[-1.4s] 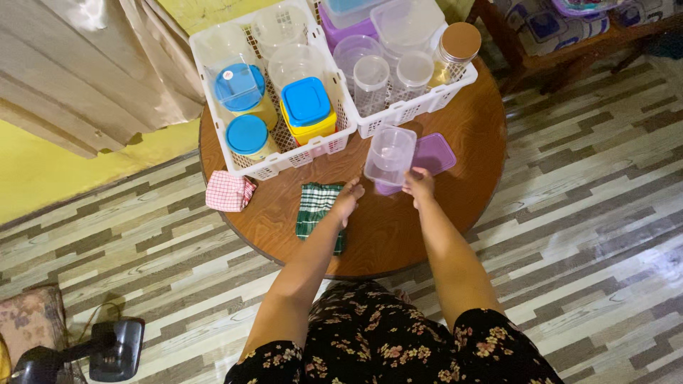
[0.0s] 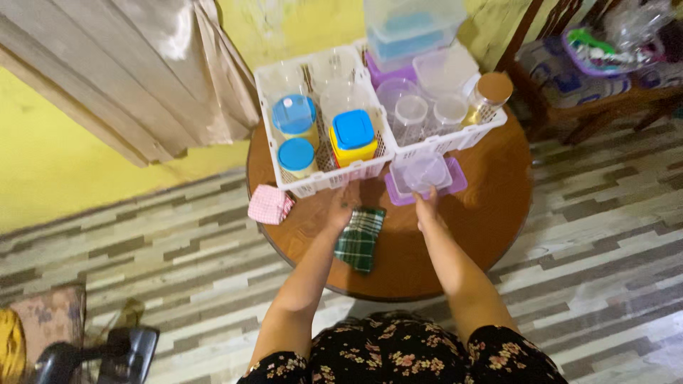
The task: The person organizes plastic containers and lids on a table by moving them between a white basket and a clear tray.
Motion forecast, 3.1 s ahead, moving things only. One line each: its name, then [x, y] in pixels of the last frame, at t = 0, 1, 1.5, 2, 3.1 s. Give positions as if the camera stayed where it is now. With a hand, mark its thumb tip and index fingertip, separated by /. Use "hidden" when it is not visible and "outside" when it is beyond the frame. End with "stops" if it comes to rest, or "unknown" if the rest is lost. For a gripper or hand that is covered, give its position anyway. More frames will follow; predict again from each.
left hand: [357, 201]/[349, 183] [347, 175]/[333, 147] [341, 152]/[323, 124] [326, 142]/[300, 123] [352, 142]/[320, 113]
right hand: [411, 187]/[431, 178] [412, 172]/[424, 145] [404, 141]/[408, 110] [373, 126]/[373, 100] [426, 125]/[439, 94]

